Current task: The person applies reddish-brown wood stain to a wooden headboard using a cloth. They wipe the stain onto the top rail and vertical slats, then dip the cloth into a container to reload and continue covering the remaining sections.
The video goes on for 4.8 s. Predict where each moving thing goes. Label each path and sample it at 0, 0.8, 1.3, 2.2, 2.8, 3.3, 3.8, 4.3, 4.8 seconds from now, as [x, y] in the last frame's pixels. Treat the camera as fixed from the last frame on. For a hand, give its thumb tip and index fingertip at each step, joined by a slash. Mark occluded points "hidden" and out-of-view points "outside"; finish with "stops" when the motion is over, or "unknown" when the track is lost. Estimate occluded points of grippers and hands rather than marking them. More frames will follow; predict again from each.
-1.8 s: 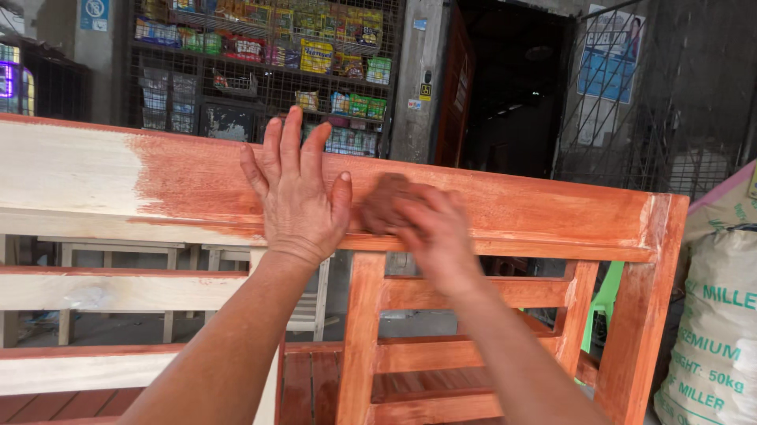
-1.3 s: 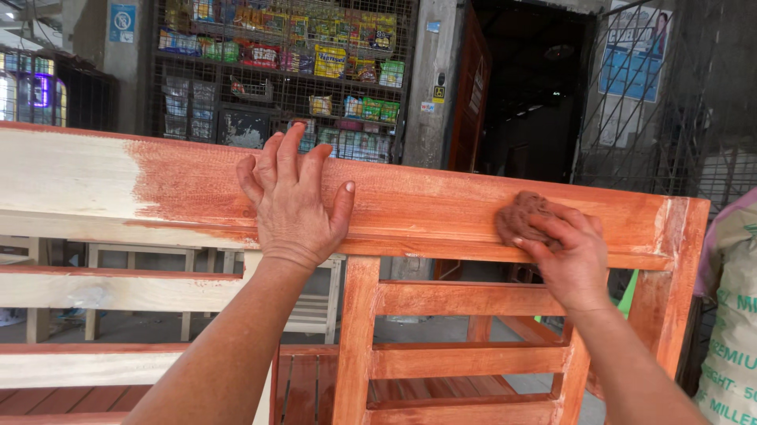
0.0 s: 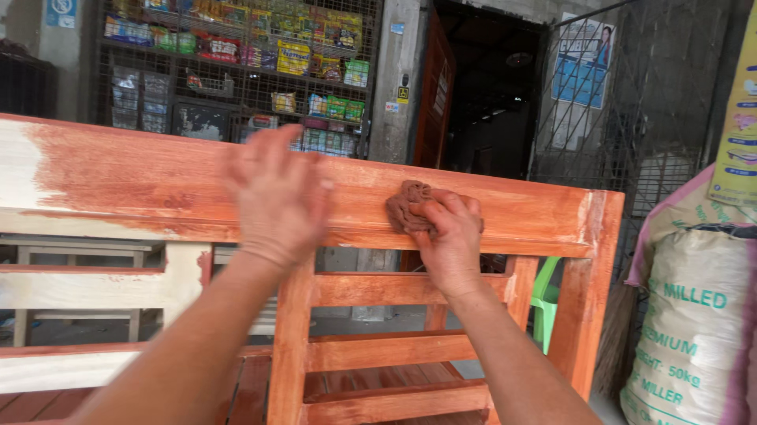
stain-soaked reddish-brown cloth: [412, 208] [565, 219] [595, 200] [567, 236] [592, 248] [581, 182] [577, 226] [592, 242] [585, 195]
left hand: [325, 182]/[316, 159] [414, 221]/[392, 190] [411, 224]/[392, 195] [402, 230]/[393, 206] [403, 227]/[394, 211] [401, 230]/[395, 214] stops
right hand: [417, 235]/[416, 215] [555, 238]/[581, 196] [590, 183]/[609, 182] [580, 190]/[589, 184] [588, 238]/[649, 227] [583, 186]/[589, 176] [587, 235]/[586, 224] [582, 249]/[606, 210] [586, 192]/[594, 178]

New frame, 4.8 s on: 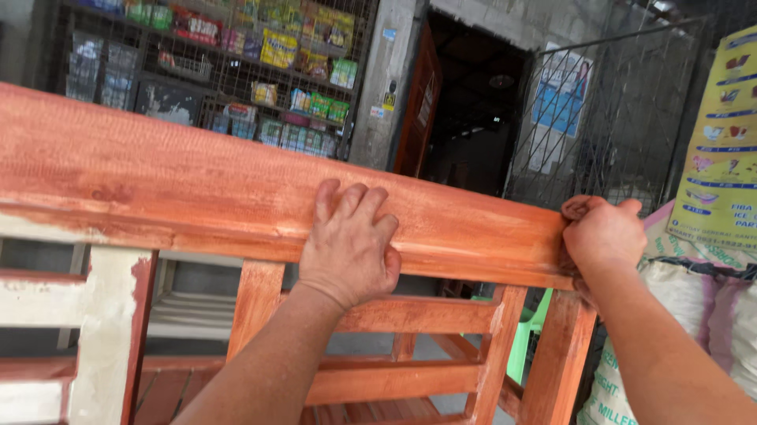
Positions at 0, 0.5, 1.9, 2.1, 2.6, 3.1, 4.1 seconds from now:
stain-soaked reddish-brown cloth: [575, 224] [576, 238] [570, 236] [575, 242] [574, 279] [509, 265] [556, 342]
left hand: [387, 252]/[383, 229] [385, 250]/[380, 230] [381, 260]/[375, 240] [384, 257]/[380, 237] [387, 255]/[384, 235] [393, 254]/[387, 235] [421, 296]/[415, 228]
right hand: [577, 221]/[585, 208] [580, 239]/[585, 226] [570, 245]/[586, 233] [578, 251]/[589, 237] [558, 278]/[594, 263] [502, 287]/[515, 270] [552, 330]/[574, 331]

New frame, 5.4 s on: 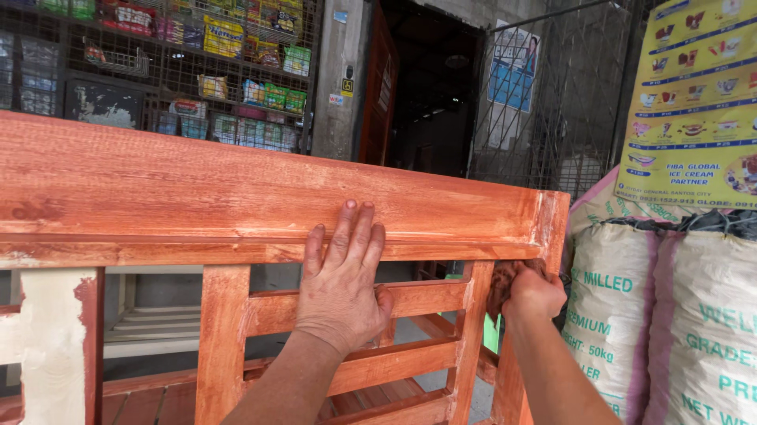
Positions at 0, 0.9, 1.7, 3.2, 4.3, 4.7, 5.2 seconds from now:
stain-soaked reddish-brown cloth: [509, 281] [503, 278] [625, 266] [502, 410] [489, 288] [520, 293] [463, 222]
right hand: [519, 267]/[541, 269] [516, 258]/[523, 250] [640, 248]/[681, 258] [497, 424]/[497, 410] [484, 288]/[503, 286] [515, 287]/[543, 288] [465, 241]/[465, 217]

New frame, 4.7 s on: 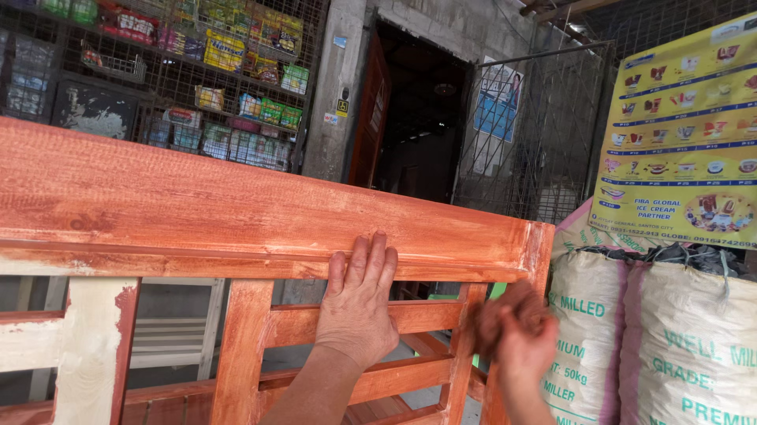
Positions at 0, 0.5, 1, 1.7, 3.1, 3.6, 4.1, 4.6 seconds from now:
stain-soaked reddish-brown cloth: [506, 316] [459, 248] [462, 253] [61, 227] [321, 223] [455, 243] [509, 243] [511, 245]
left hand: [386, 314]/[389, 248] [385, 314]/[386, 247] [337, 303]/[350, 234] [242, 190]/[237, 126] [281, 234]/[276, 179] [375, 246]/[389, 195] [390, 246]/[393, 206] [396, 246]/[395, 212]
right hand: [502, 311]/[528, 312] [460, 265]/[461, 243] [474, 265]/[464, 249] [65, 222]/[86, 186] [317, 256]/[298, 223] [460, 270]/[456, 249] [510, 251]/[515, 241] [503, 264]/[519, 237]

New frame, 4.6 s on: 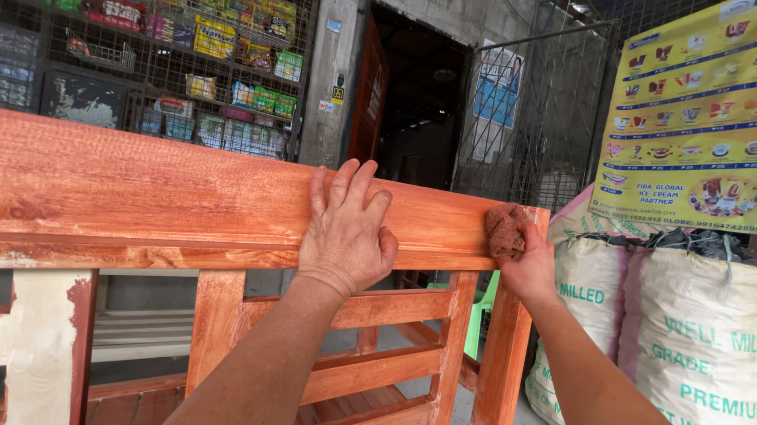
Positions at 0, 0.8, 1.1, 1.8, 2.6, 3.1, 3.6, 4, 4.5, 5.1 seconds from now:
stain-soaked reddish-brown cloth: [505, 231] [481, 231] [461, 256] outside outside outside outside outside [523, 298] [516, 215]
left hand: [381, 232]/[380, 197] [387, 234]/[385, 196] [389, 284]/[402, 229] outside outside outside outside outside/[371, 421] [355, 310]/[369, 242] [367, 331]/[369, 250]
right hand: [498, 250]/[514, 223] [480, 243]/[493, 225] [472, 269]/[481, 251] outside outside outside outside outside [530, 307]/[549, 284] [524, 216]/[533, 193]

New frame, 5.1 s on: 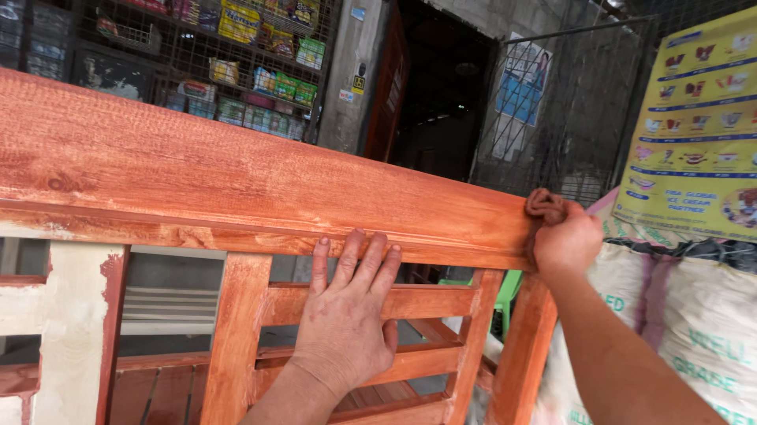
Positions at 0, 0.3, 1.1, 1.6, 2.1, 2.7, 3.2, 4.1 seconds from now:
stain-soaked reddish-brown cloth: [544, 216] [548, 222] [543, 236] [539, 235] [566, 220] [548, 234] [556, 211] [571, 268]
right hand: [552, 217]/[563, 195] [559, 214]/[569, 202] [552, 250]/[562, 223] [525, 257]/[556, 227] [551, 217]/[574, 211] [548, 239]/[564, 226] [566, 199]/[577, 204] [576, 251]/[585, 243]

